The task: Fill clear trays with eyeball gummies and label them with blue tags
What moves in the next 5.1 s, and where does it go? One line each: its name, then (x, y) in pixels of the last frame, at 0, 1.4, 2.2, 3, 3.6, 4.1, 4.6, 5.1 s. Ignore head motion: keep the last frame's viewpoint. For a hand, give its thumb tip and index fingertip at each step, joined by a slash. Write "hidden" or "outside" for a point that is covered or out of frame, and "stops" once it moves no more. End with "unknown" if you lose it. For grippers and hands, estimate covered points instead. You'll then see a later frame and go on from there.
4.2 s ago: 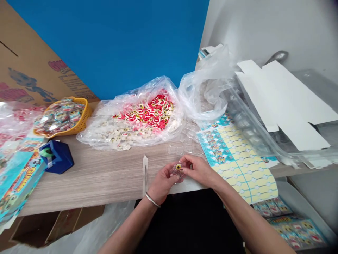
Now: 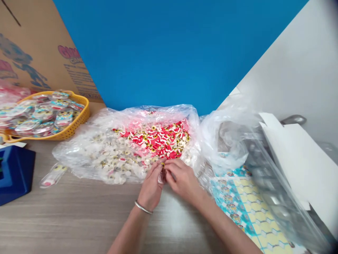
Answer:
clear gummy tray: (162, 175) (164, 172) (162, 170) (182, 184) (200, 218) (205, 217) (216, 225) (169, 227)
right hand: (169, 170)/(164, 169) (175, 157)/(173, 158) (164, 186)/(159, 183) (236, 216)/(230, 212) (216, 148)/(217, 146) (251, 156)/(245, 152) (208, 245)/(200, 236) (167, 222)/(166, 213)

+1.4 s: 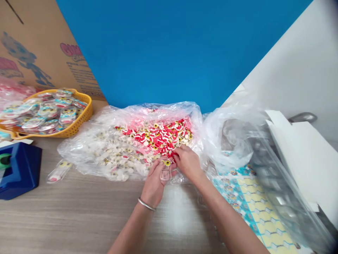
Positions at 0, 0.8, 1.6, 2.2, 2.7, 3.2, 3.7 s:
clear gummy tray: (166, 170) (164, 168) (184, 183) (202, 216) (207, 216) (219, 224) (171, 225)
left hand: (165, 162)/(167, 158) (162, 162)/(166, 156) (179, 170)/(184, 165) (200, 203)/(195, 189) (201, 202)/(199, 189) (207, 211)/(210, 202) (171, 223)/(167, 200)
right hand: (177, 155)/(176, 156) (166, 184)/(161, 181) (239, 215)/(233, 211) (219, 146)/(220, 145) (256, 156)/(250, 151) (210, 244)/(202, 234) (169, 220)/(168, 211)

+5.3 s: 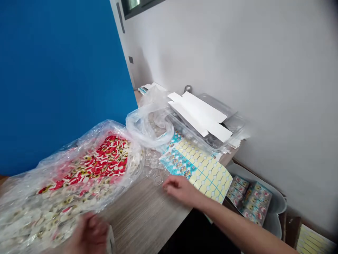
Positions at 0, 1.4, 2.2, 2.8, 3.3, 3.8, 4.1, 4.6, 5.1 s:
clear gummy tray: hidden (121, 192) (107, 188) (111, 189) (110, 187) (106, 188) (107, 189) stops
right hand: (168, 192)/(163, 194) (128, 179)/(132, 184) (113, 158)/(111, 160) (112, 177)/(108, 181) (121, 159)/(120, 162) (110, 201)/(106, 203) (118, 169)/(116, 170) (128, 150)/(127, 153) (115, 195)/(111, 197)

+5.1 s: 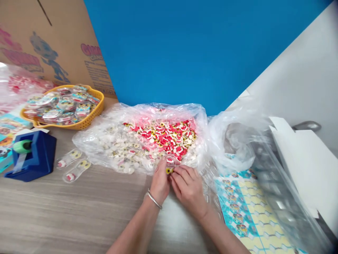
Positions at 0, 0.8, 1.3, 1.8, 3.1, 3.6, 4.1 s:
clear gummy tray: (170, 167) (178, 174) (176, 157) (175, 158) (181, 162) (178, 165) (122, 190)
left hand: (166, 158)/(172, 159) (171, 157)/(181, 166) (172, 159)/(172, 154) (171, 155)/(175, 156) (174, 159)/(182, 159) (180, 165)/(180, 158) (127, 192)/(125, 183)
right hand: (173, 178)/(169, 176) (184, 165)/(182, 163) (183, 162)/(185, 164) (192, 162)/(190, 170) (195, 162)/(190, 156) (188, 165)/(186, 157) (131, 181)/(134, 174)

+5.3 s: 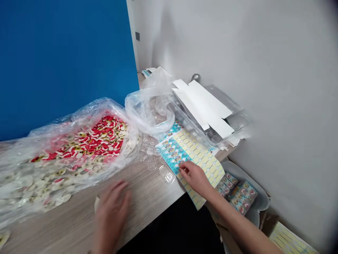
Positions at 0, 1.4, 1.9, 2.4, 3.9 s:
left hand: (137, 189)/(137, 182) (91, 158)/(98, 156) (96, 160)/(100, 156) (99, 158)/(102, 155) (100, 159)/(106, 155)
right hand: (181, 171)/(179, 171) (115, 146)/(111, 148) (105, 156)/(105, 158) (110, 153)/(112, 154) (123, 133)/(122, 135)

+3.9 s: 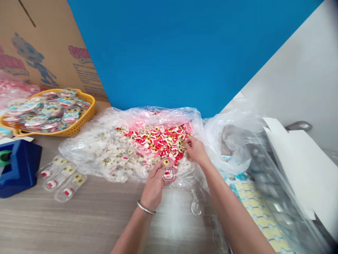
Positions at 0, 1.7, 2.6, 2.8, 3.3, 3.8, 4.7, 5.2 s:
clear gummy tray: (168, 169) (172, 169) (177, 171) (177, 170) (178, 171) (191, 190) (160, 203) (85, 191)
left hand: (168, 165)/(170, 162) (173, 165)/(172, 162) (178, 166)/(178, 161) (178, 166)/(177, 161) (177, 166)/(177, 162) (185, 174)/(195, 176) (158, 214)/(156, 192) (81, 210)/(87, 200)
right hand: (186, 144)/(184, 145) (187, 195)/(185, 193) (247, 188)/(243, 185) (247, 187)/(243, 186) (242, 181)/(241, 183) (223, 194)/(223, 197) (160, 197)/(158, 197) (96, 184)/(96, 182)

